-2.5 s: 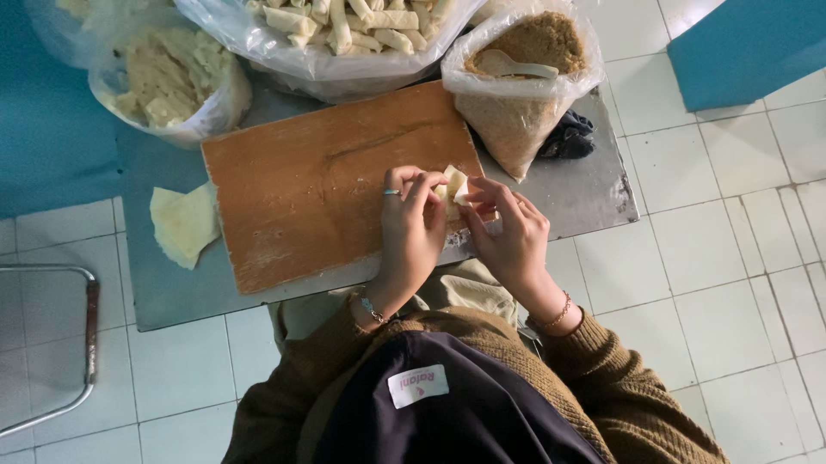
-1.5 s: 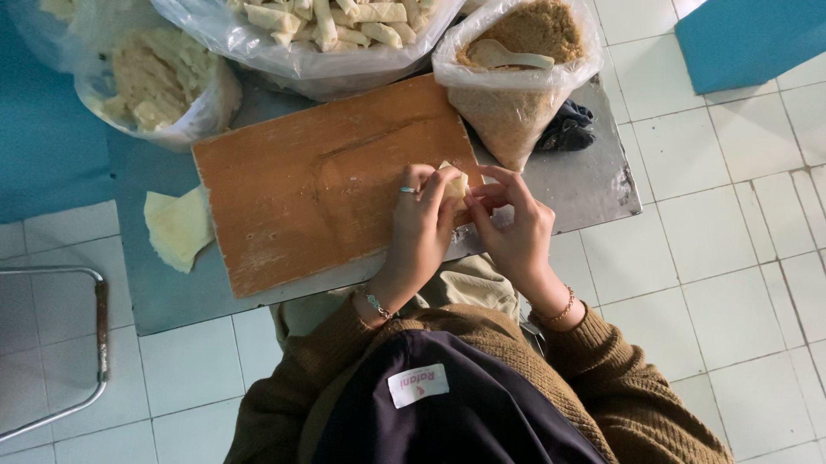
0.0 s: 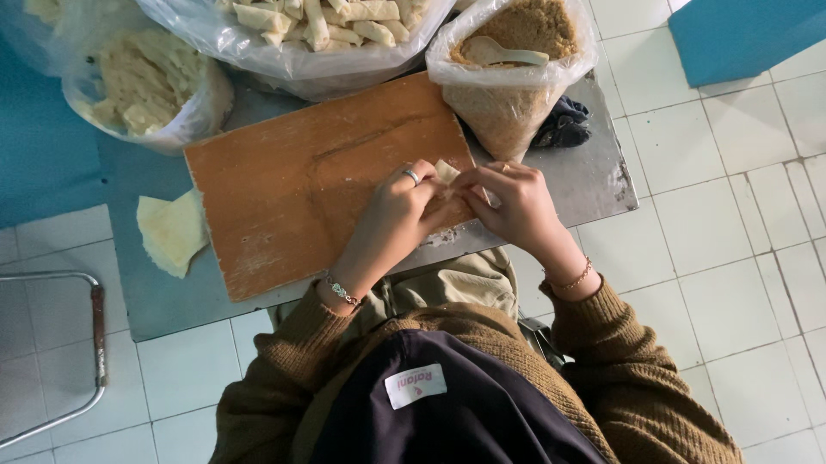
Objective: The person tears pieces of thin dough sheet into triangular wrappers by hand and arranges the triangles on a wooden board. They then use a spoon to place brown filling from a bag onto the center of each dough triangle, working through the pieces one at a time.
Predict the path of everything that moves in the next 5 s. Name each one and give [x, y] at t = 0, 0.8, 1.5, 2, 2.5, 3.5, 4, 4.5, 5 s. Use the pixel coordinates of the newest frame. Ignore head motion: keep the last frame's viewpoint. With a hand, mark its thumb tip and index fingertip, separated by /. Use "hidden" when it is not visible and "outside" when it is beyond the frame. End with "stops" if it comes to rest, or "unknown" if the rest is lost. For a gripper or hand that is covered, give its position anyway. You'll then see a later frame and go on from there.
small rolled dough wrapper: [445, 177] [445, 173] [446, 169] hidden hidden [437, 149] [381, 184] [387, 202] [383, 205]
left hand: [450, 206]/[441, 195] [443, 192]/[439, 169] [431, 184]/[434, 166] [429, 164]/[428, 153] [421, 177]/[425, 172] [432, 174]/[428, 146] [386, 195]/[374, 170] [402, 215]/[383, 179] [395, 211]/[387, 192]
right hand: [462, 192]/[458, 184] [453, 198]/[454, 180] [458, 180]/[445, 167] [453, 172]/[443, 159] [461, 166]/[450, 161] [456, 145]/[446, 119] [402, 195]/[393, 167] [397, 199]/[396, 190] [405, 208]/[397, 200]

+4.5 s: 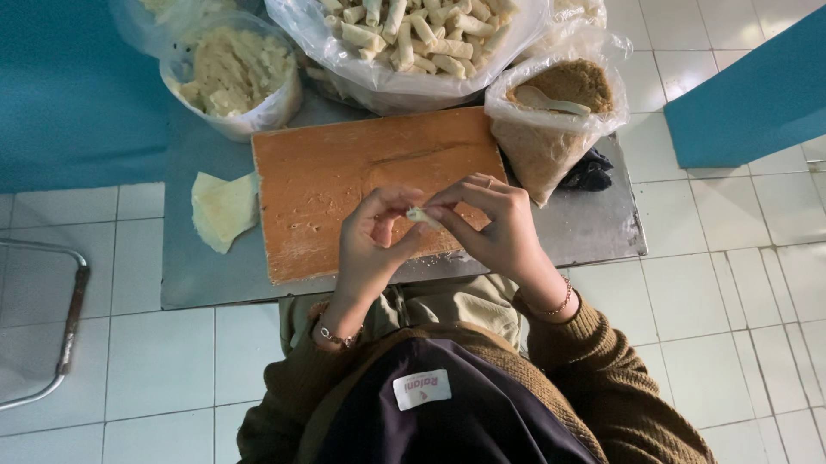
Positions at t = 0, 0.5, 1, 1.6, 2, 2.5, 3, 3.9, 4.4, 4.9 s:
small rolled dough wrapper: [421, 215] [414, 219] [419, 217] [425, 228] [386, 209] [312, 178] [319, 180] [378, 214] [388, 232] [404, 248]
tiny dough scrap: hidden hidden hidden hidden [406, 167] [373, 154] [337, 138] stops
left hand: [430, 230]/[420, 195] [421, 228]/[417, 209] [418, 227]/[410, 212] [423, 243]/[415, 215] [386, 219]/[374, 196] [316, 187]/[299, 172] [329, 188]/[305, 172] [382, 225]/[351, 179] [392, 245]/[367, 197] [413, 257]/[394, 224]
right hand: [432, 213]/[433, 205] [436, 224]/[432, 214] [463, 242]/[468, 238] [466, 219]/[457, 205] [418, 168]/[418, 159] [281, 94]/[242, 47] [286, 85]/[259, 51] [443, 203]/[441, 191] [453, 205]/[429, 223] [419, 274]/[418, 233]

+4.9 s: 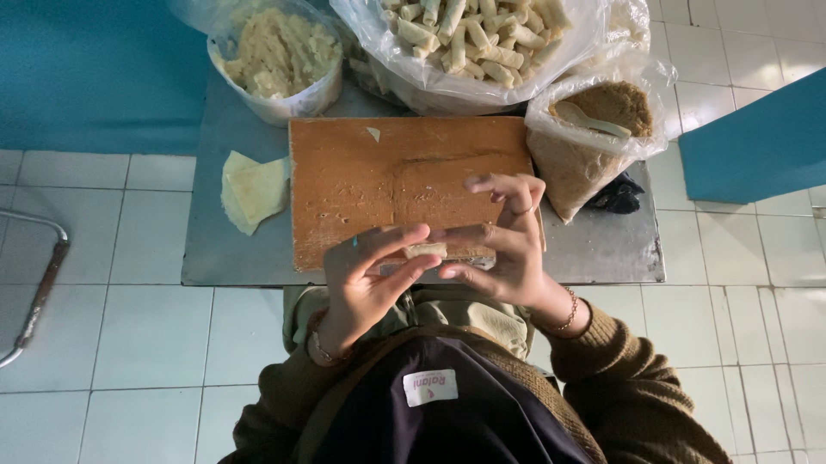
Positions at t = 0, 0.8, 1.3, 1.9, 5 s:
small rolled dough wrapper: [426, 250] [452, 273] [457, 273] [443, 273] hidden
left hand: [432, 260]/[420, 225] [455, 285]/[444, 264] [456, 293]/[443, 273] [446, 287]/[432, 255] [420, 19]/[424, 28]
right hand: [438, 277]/[441, 236] [453, 279]/[463, 255] [451, 276]/[475, 263] [475, 295]/[514, 263] unknown

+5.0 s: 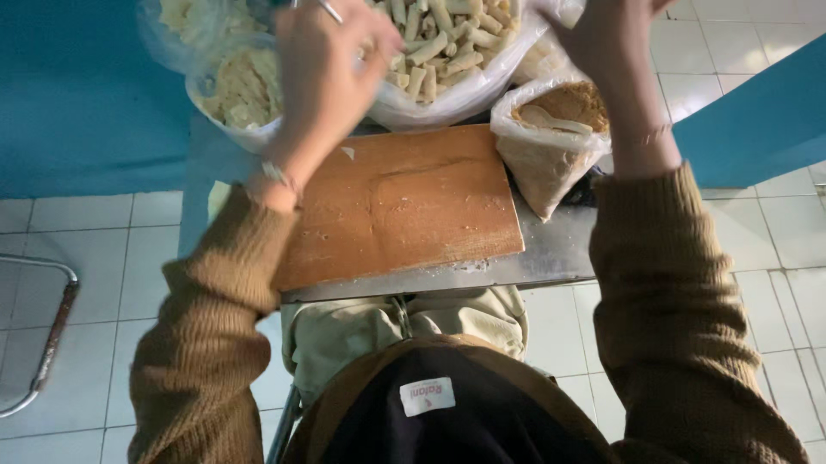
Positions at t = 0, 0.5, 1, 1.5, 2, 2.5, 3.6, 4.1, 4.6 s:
stack of wedge-shaped dough sheets: [219, 197] [219, 197] [219, 197] [249, 211] [277, 220] [417, 226] [415, 227] [420, 228] [417, 242]

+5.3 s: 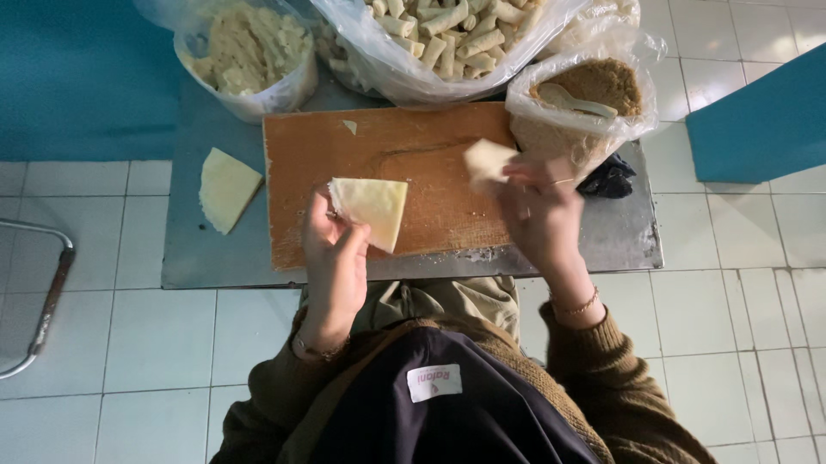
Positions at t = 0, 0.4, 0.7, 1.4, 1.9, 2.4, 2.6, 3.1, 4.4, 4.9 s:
stack of wedge-shaped dough sheets: [370, 210] [399, 259] [409, 286] [398, 296] [395, 271] [392, 268] [387, 267] [385, 260] [395, 265] [396, 268]
thin triangular dough wrapper: [489, 161] [473, 188] [444, 224] [433, 233] [451, 216] [440, 230] [436, 236] [443, 240] [424, 234] [416, 231]
left hand: [364, 227]/[351, 188] [431, 243]/[433, 242] [430, 231]/[436, 241] [405, 234]/[427, 234] [428, 249]/[429, 213] [439, 255]/[428, 236] [428, 249]/[425, 234] [417, 241]/[419, 234] [440, 252]/[429, 242] [423, 248]/[414, 236]
right hand: [499, 184]/[492, 181] [482, 210]/[484, 202] [453, 257]/[451, 252] [456, 268]/[476, 228] [461, 234]/[463, 231] [459, 240]/[447, 245] [445, 252]/[440, 242] [454, 246]/[448, 247] [449, 249]/[439, 243] [437, 253]/[432, 237]

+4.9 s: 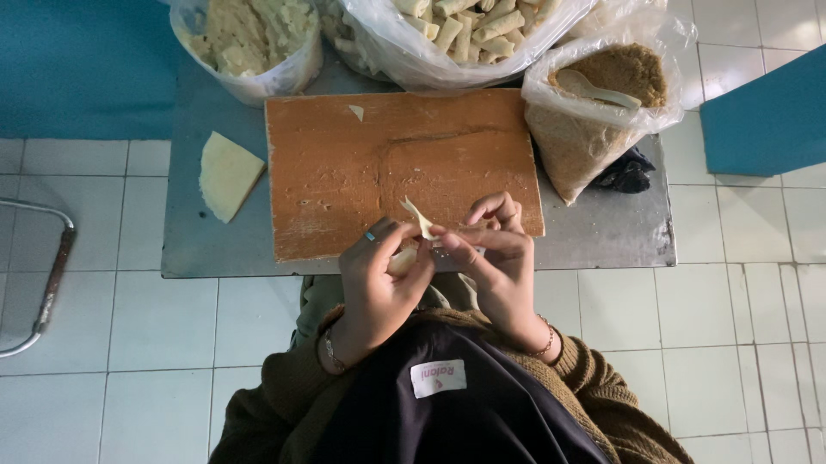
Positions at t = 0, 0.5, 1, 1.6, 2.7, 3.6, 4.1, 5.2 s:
thin triangular dough wrapper: [422, 223] [415, 219] [413, 218] [421, 224] [422, 214] [442, 240] [447, 243] [441, 240]
left hand: [430, 241]/[420, 229] [424, 239]/[415, 227] [424, 239]/[412, 228] [433, 238]/[425, 230] [434, 245]/[427, 234] [448, 240]/[431, 244] [421, 232]/[407, 245] [438, 240]/[427, 247]
right hand: [443, 246]/[439, 229] [436, 247]/[434, 227] [430, 250]/[431, 229] [445, 242]/[437, 226] [440, 251]/[448, 235] [445, 247]/[448, 242] [472, 239]/[466, 231] [452, 240]/[459, 234]

